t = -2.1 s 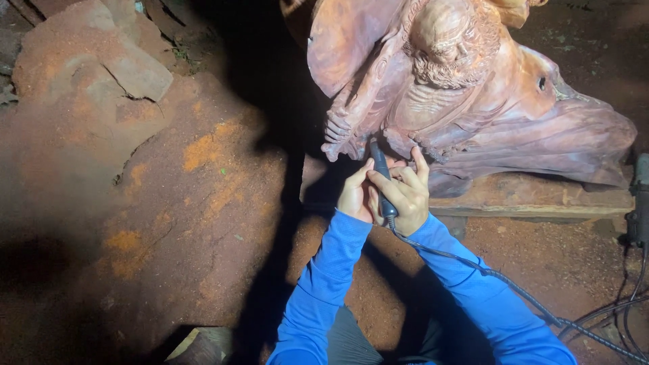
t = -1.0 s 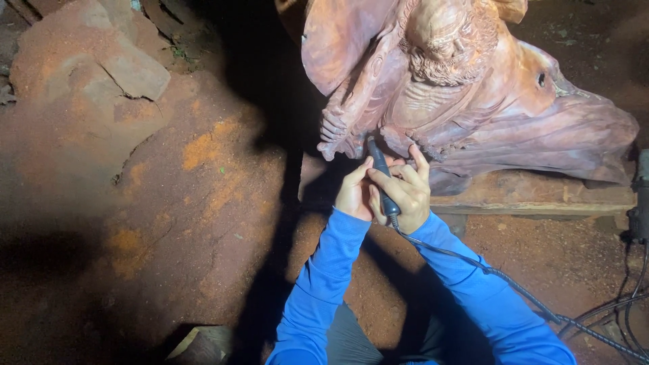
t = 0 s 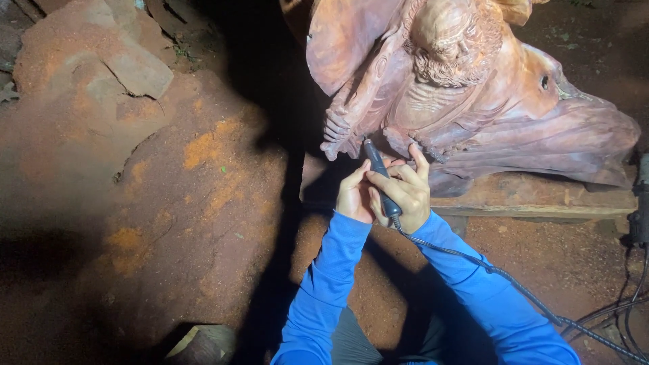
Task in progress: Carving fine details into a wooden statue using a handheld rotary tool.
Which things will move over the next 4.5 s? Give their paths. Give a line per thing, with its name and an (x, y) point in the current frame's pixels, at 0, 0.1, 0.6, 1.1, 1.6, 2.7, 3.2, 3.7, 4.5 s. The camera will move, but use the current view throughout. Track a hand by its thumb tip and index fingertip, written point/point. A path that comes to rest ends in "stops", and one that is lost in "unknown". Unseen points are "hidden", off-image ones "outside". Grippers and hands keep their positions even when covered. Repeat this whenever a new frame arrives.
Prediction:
dark corded rotary carving tool: (381, 178) (382, 179) (381, 179) (382, 178) (388, 189) (392, 191) (383, 181) (378, 181) (378, 177)
left hand: (368, 150)/(388, 153) (368, 151)/(388, 152) (367, 153)/(388, 153) (369, 151)/(391, 153) (381, 155)/(395, 162) (385, 161)/(399, 167) (374, 156)/(387, 161) (372, 155)/(382, 162) (366, 158)/(382, 160)
right hand: (374, 187)/(368, 173) (373, 188)/(367, 173) (375, 189)/(368, 175) (374, 186)/(369, 172) (376, 204)/(376, 184) (383, 199)/(383, 181) (373, 189)/(371, 174) (367, 185)/(366, 169) (369, 186)/(367, 170)

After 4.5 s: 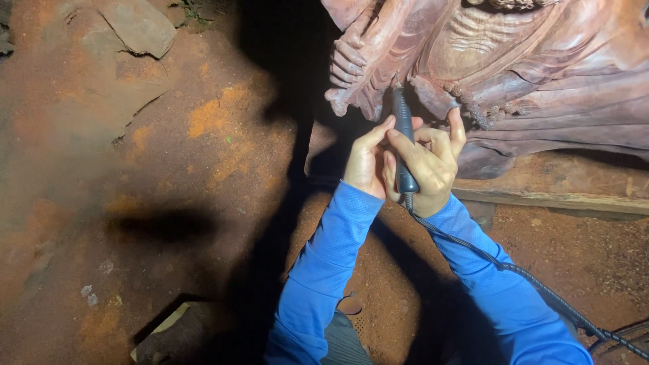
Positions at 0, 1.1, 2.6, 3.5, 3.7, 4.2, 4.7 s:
dark corded rotary carving tool: (404, 141) (424, 158) (449, 251) (516, 189) (512, 188) (512, 190) (508, 193)
left hand: (390, 116)/(411, 123) (397, 134)/(421, 130) (428, 227)/(448, 207) (472, 155)/(480, 146) (473, 153)/(479, 143) (471, 154)/(476, 142) (465, 155)/(471, 142)
right hand: (390, 149)/(389, 127) (416, 173)/(413, 150) (429, 271)/(440, 244) (507, 176)/(498, 163) (502, 175)/(496, 161) stops

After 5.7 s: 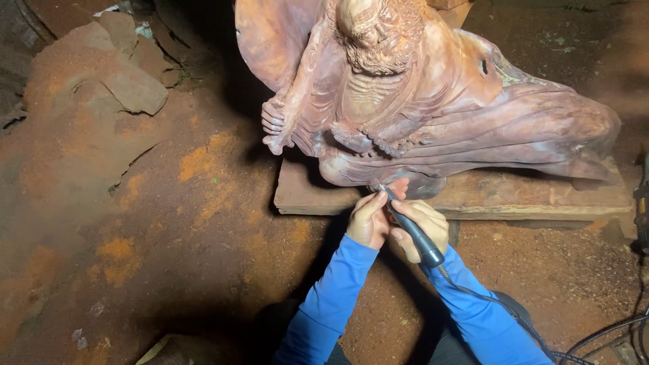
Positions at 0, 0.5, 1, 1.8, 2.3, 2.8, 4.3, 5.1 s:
dark corded rotary carving tool: (412, 228) (408, 223) (388, 211) (395, 215) (394, 205) (374, 198) (382, 197) (377, 199)
left hand: (384, 190)/(397, 185) (385, 185)/(396, 177) (374, 166)/(387, 168) (381, 173)/(393, 163) (378, 168)/(392, 163) (366, 159)/(377, 164) (373, 161)/(384, 166) (373, 158)/(384, 168)
right hand: (391, 228)/(392, 202) (385, 219)/(388, 194) (368, 199)/(373, 179) (371, 204)/(377, 182) (361, 184)/(362, 171) (348, 175)/(351, 163) (354, 175)/(357, 161) (356, 178)/(362, 165)

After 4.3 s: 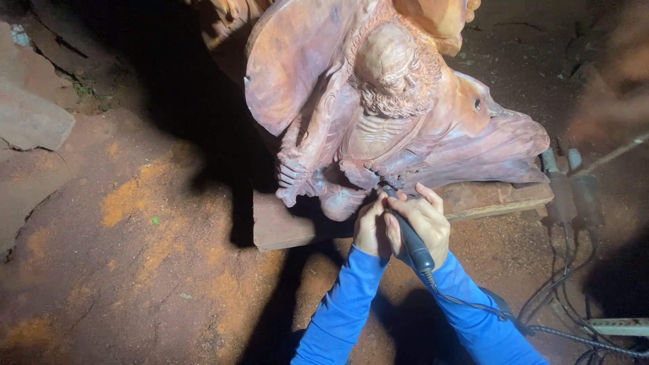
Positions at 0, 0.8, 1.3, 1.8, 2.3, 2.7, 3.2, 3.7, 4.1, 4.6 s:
dark corded rotary carving tool: (409, 231) (405, 235) (403, 243) (403, 236) (402, 235) (414, 241) (491, 204) (452, 154) stops
left hand: (382, 192)/(396, 197) (387, 191)/(401, 201) (392, 195)/(403, 205) (396, 190)/(404, 194) (396, 192)/(406, 193) (403, 195)/(413, 186) (444, 193)/(444, 175) (405, 164)/(413, 157) (401, 158)/(411, 154) (403, 158)/(413, 155)
right hand: (388, 215)/(387, 200) (387, 218)/(390, 203) (381, 226)/(388, 210) (384, 223)/(390, 203) (382, 220)/(388, 202) (389, 227)/(397, 208) (501, 209)/(469, 180) (446, 152)/(432, 150) (438, 151)/(425, 147) (441, 150)/(430, 148)

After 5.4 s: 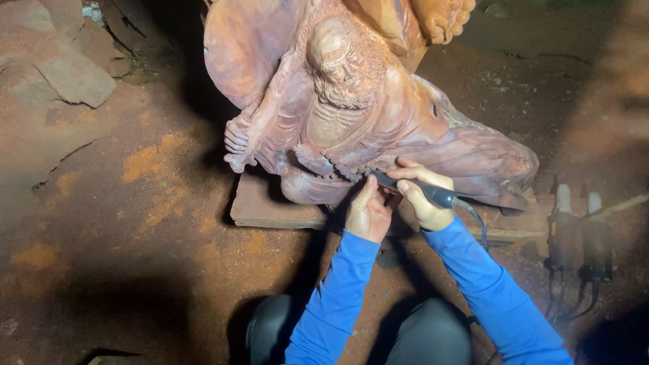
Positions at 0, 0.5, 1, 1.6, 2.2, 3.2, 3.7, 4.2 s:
dark corded rotary carving tool: (414, 189) (449, 240) (437, 209) (421, 204) (425, 282) (466, 247) (515, 263) (489, 277)
left hand: (372, 173)/(383, 176) (415, 211)/(424, 201) (407, 180)/(412, 173) (388, 172)/(398, 169) (423, 240)/(438, 249) outside outside/(279, 364) (290, 292)/(291, 287)
right hand: (399, 182)/(392, 174) (429, 228)/(427, 214) (422, 199)/(417, 185) (396, 186)/(392, 178) (433, 279)/(425, 250) (451, 259)/(451, 253) (497, 266)/(499, 261) (469, 293)/(517, 270)

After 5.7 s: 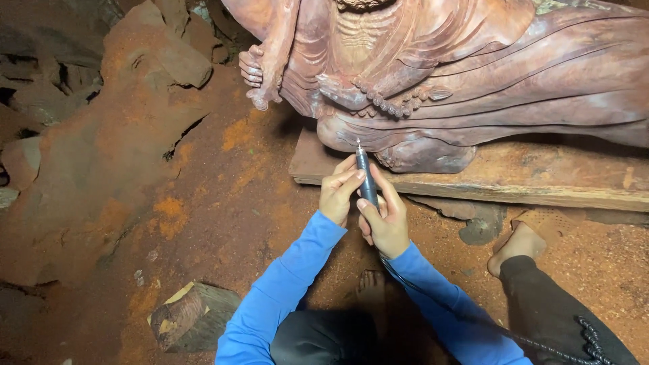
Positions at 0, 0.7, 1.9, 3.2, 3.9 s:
dark corded rotary carving tool: (367, 186) (381, 188) (404, 182) stops
left hand: (364, 173)/(369, 167) (377, 178)/(379, 172) (404, 174)/(405, 176) (407, 174)/(409, 174) (409, 172)/(410, 173)
right hand: (364, 200)/(376, 165) (376, 201)/(388, 169) (402, 192)/(411, 163) stops

